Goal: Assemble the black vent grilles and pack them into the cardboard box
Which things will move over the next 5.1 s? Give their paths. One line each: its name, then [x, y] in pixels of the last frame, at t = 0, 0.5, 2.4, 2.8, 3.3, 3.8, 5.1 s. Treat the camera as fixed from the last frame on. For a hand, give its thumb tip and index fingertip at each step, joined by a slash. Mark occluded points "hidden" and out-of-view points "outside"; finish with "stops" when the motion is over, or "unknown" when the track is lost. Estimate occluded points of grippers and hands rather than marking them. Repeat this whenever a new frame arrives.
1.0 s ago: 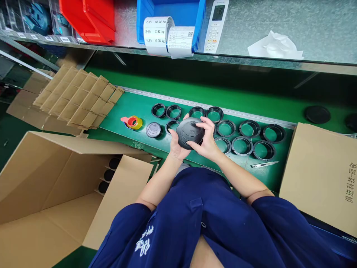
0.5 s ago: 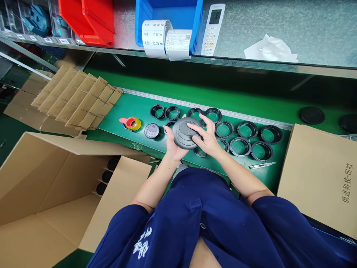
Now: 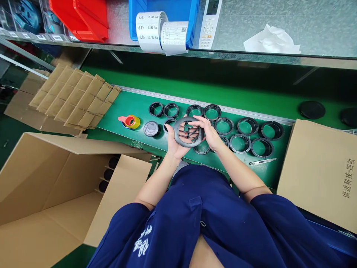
black round vent grille: [189, 132] [180, 147] [167, 128] stops
black round vent grille: [311, 110] [311, 110] hidden [195, 121] [181, 138] [185, 144] [189, 147]
left hand: [167, 122]/[187, 116] [169, 137]/[184, 137] unknown
right hand: [208, 121]/[189, 123] [179, 159]/[175, 140] [285, 85]/[290, 92] [204, 124]/[203, 125] [187, 133]/[180, 135] [191, 150]/[183, 140] [193, 137]/[196, 126]

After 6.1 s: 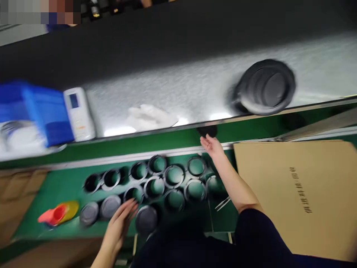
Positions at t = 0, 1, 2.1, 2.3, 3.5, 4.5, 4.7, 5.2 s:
black round vent grille: [208, 132] [97, 260] [86, 244] [84, 219] [77, 195] [87, 253] [94, 247] outside
black round vent grille: [89, 214] [89, 214] [89, 214] [89, 214] outside outside outside outside
right hand: [206, 134]/[209, 138] outside/[93, 252] outside/[75, 241] [83, 235]/[75, 211] [76, 211]/[74, 187] [94, 257]/[83, 250] [96, 251]/[92, 243] outside/[78, 267]

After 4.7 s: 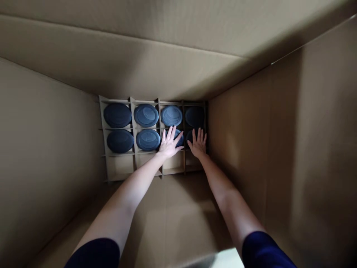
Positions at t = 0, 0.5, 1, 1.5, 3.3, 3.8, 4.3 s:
black round vent grille: outside outside outside [314, 255] [123, 167] hidden hidden
black round vent grille: [194, 138] [194, 141] [192, 150] [192, 150] [192, 150] hidden hidden
black round vent grille: [173, 138] [172, 140] [171, 152] [171, 152] [171, 152] hidden hidden
left hand: [183, 147]/[183, 132] [180, 146]/[177, 132] outside/[266, 242] outside/[321, 258] [138, 175]/[138, 163] unknown
right hand: [189, 141]/[194, 130] [180, 147]/[187, 136] outside outside unknown

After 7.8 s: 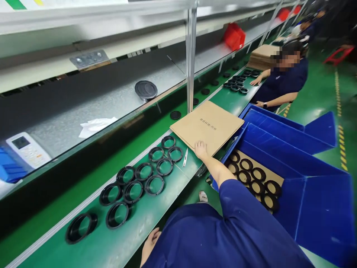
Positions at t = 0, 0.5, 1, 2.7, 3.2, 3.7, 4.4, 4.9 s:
right hand: [193, 150]/[195, 143] [195, 155]/[193, 142] [234, 141]/[231, 137] unknown

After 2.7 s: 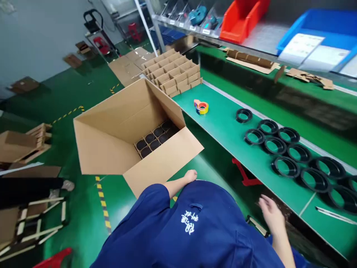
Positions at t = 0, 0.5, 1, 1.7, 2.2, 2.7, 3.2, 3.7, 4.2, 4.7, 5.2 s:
white weight label: [300, 48] [300, 48] [300, 48] [300, 48] [296, 46] [300, 43] [260, 70] [269, 67] [272, 70] [273, 69] [278, 65]
left hand: [199, 176]/[198, 175] [191, 174]/[193, 174] [245, 107]/[244, 106] [283, 48]/[273, 55] [282, 57]/[277, 60] [310, 21]/[301, 37] [313, 29]/[311, 32] [314, 35]/[320, 33] [304, 49]/[318, 54] [303, 51]/[315, 56] [306, 51]/[315, 55]

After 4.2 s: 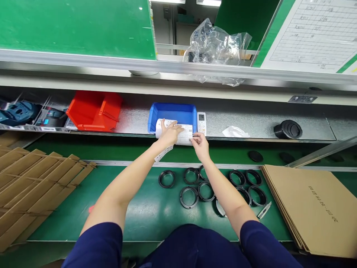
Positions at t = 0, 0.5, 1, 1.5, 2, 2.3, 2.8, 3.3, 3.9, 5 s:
white weight label: [163, 153] [165, 153] [164, 151] [185, 186] outside hidden hidden hidden hidden hidden
white QR code label: [186, 135] [186, 135] [186, 135] [200, 241] outside hidden hidden hidden hidden hidden
left hand: [174, 134]/[184, 132] [174, 135]/[183, 133] [176, 135]/[183, 132] [192, 151]/[192, 142] outside unknown
right hand: [191, 141]/[193, 137] [191, 140]/[190, 138] [191, 139]/[188, 140] [203, 240]/[204, 241] outside unknown

